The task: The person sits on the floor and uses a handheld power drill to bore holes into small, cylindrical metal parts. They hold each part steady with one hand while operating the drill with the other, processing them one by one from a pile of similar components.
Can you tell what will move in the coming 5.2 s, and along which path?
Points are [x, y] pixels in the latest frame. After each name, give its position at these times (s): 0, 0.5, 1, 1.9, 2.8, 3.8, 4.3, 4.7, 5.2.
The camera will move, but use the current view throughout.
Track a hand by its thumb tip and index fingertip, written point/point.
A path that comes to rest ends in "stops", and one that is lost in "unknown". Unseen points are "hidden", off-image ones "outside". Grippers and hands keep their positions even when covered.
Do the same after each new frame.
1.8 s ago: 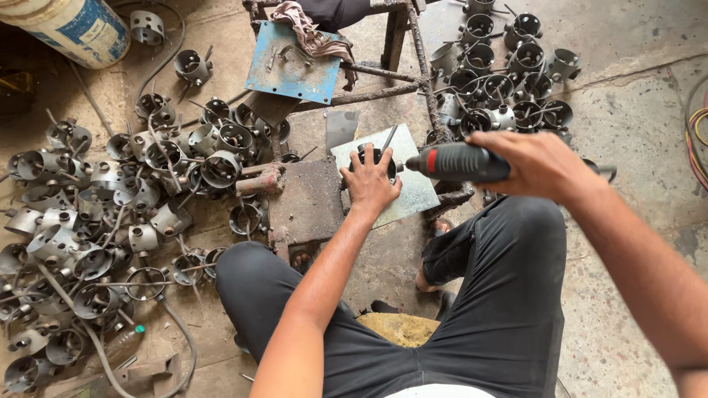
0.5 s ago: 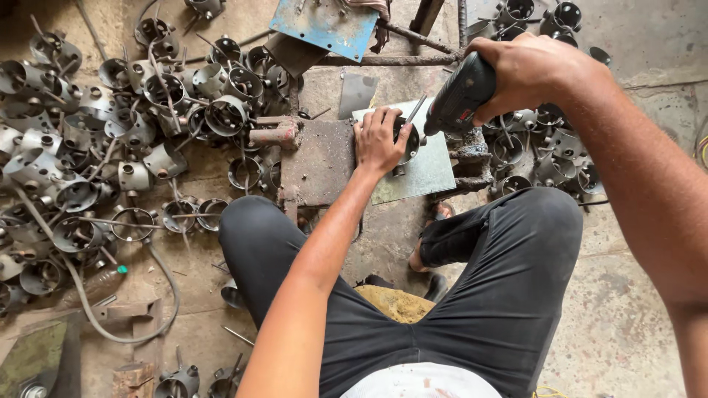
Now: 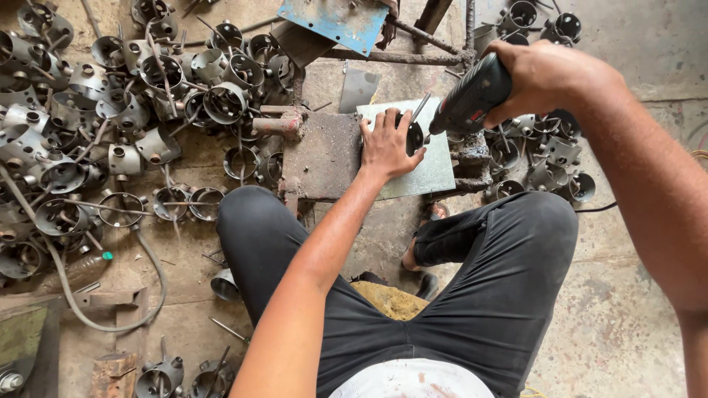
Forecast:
dark power drill with red switch: [473, 95] [479, 103] [474, 105] [478, 103] stops
right hand: [490, 126]/[492, 70] [496, 135]/[503, 68] [499, 131]/[500, 84] [500, 132]/[504, 83] [499, 130]/[499, 85] [501, 131]/[501, 88] [503, 131]/[492, 89] [505, 132]/[501, 89] [506, 127]/[496, 85]

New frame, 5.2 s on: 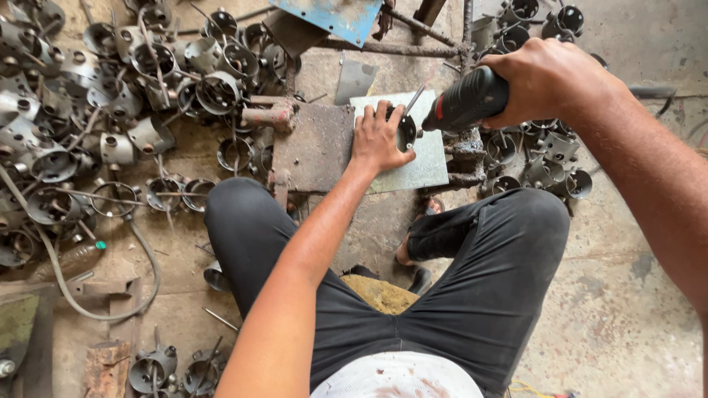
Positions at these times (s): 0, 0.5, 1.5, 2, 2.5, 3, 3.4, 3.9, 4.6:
dark power drill with red switch: [468, 99] [459, 95] [459, 100] [458, 100] [459, 94] [457, 96] [453, 97] [452, 97] [507, 121]
left hand: [408, 154]/[397, 108] [407, 154]/[396, 108] [406, 155]/[397, 107] [405, 154]/[395, 106] [406, 151]/[394, 102] [405, 148]/[377, 97] [403, 154]/[374, 100] stops
right hand: [493, 120]/[485, 77] [484, 120]/[476, 79] [485, 124]/[477, 83] [482, 123]/[475, 80] [503, 107]/[464, 56] [483, 130]/[474, 85] [473, 123]/[468, 86] [475, 124]/[471, 82] [527, 155]/[534, 101]

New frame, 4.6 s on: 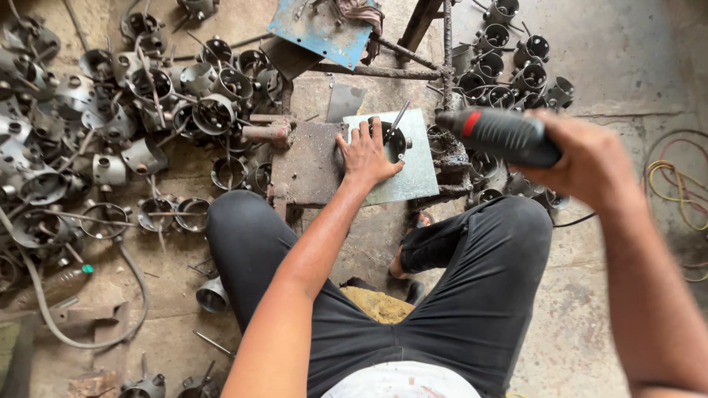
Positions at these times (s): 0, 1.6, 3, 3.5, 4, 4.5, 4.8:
dark power drill with red switch: [500, 134] [423, 150] [407, 161] [412, 169] [413, 170] [473, 174] [454, 179]
cylindrical metal part with rod: hidden hidden [132, 229] [344, 95] [361, 121] [393, 154] [393, 143]
left hand: [400, 167]/[372, 119] [200, 113]/[171, 100] [146, 222]/[100, 231] [353, 127]/[368, 114] [377, 155]/[384, 152] [389, 184]/[400, 164] [403, 173]/[407, 125]
right hand: [520, 164]/[524, 115] [451, 192]/[440, 148] [427, 198]/[420, 149] [422, 215]/[414, 155] [412, 204]/[422, 157] [468, 204]/[493, 165] [465, 215]/[476, 171]

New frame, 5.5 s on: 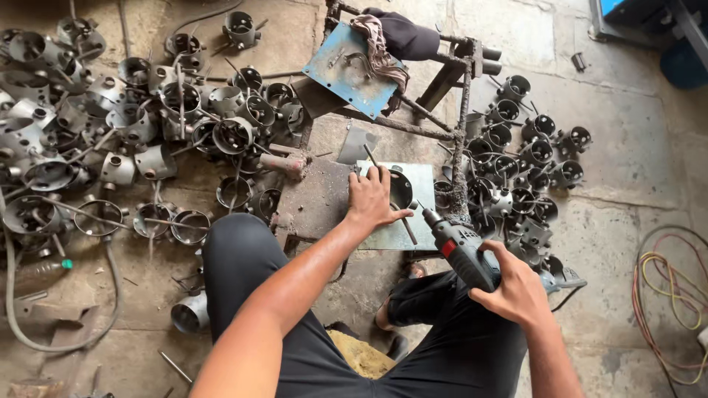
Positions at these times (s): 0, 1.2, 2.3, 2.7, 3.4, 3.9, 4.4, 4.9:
dark power drill with red switch: [465, 252] [480, 192] [472, 189] [479, 179] [468, 181] [462, 173] stops
cylindrical metal part with rod: [392, 191] [403, 202] [391, 207] [401, 199] [401, 192] stops
left hand: [410, 218]/[376, 170] [419, 225]/[396, 168] [410, 225]/[391, 181] [417, 223]/[395, 172] stops
right hand: [473, 294]/[485, 246] [480, 179]/[486, 145] [481, 212]/[498, 158] [486, 203]/[502, 164] [483, 210]/[481, 165] [477, 197]/[483, 163] [481, 197]/[486, 163] [482, 197]/[488, 164]

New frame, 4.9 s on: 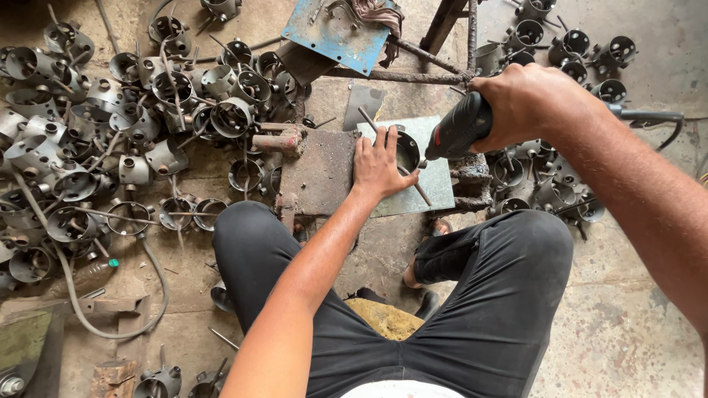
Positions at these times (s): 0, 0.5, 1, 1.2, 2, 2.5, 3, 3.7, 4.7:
right hand: [482, 146]/[488, 106] [484, 148]/[489, 105] [484, 148]/[490, 107] [483, 148]/[487, 109] [489, 148]/[487, 114] [486, 147]/[481, 115] [488, 144]/[482, 110] [490, 142]/[483, 109] [505, 152]/[461, 93]

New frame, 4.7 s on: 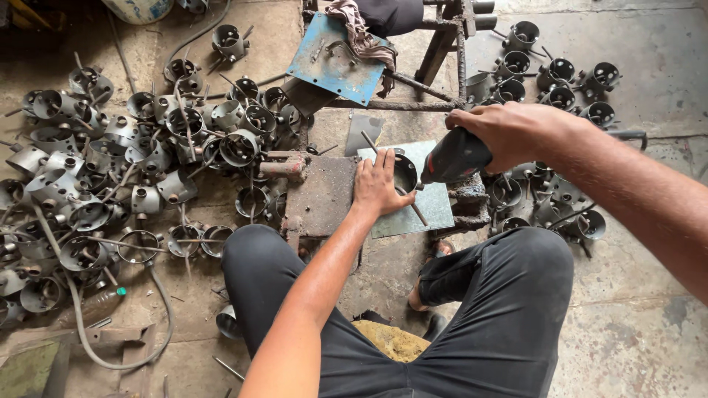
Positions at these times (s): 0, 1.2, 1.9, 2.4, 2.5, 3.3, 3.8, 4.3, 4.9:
dark power drill with red switch: [456, 155] [454, 153] [460, 151] [497, 157] [490, 171] [489, 191] [486, 183] [470, 151] [462, 158]
left hand: [412, 196]/[387, 150] [414, 195]/[388, 150] [415, 194]/[389, 151] [415, 204]/[408, 156] [412, 207]/[411, 163] [415, 211]/[420, 169] [417, 210]/[420, 169] [416, 209]/[419, 169] [416, 207]/[415, 161]
right hand: [493, 174]/[449, 122] [472, 175]/[467, 131] [483, 169]/[469, 128] [526, 180]/[520, 127] [516, 197]/[513, 144] [511, 218]/[511, 162] [512, 204]/[499, 157] [492, 176]/[482, 123] [485, 190]/[472, 130]

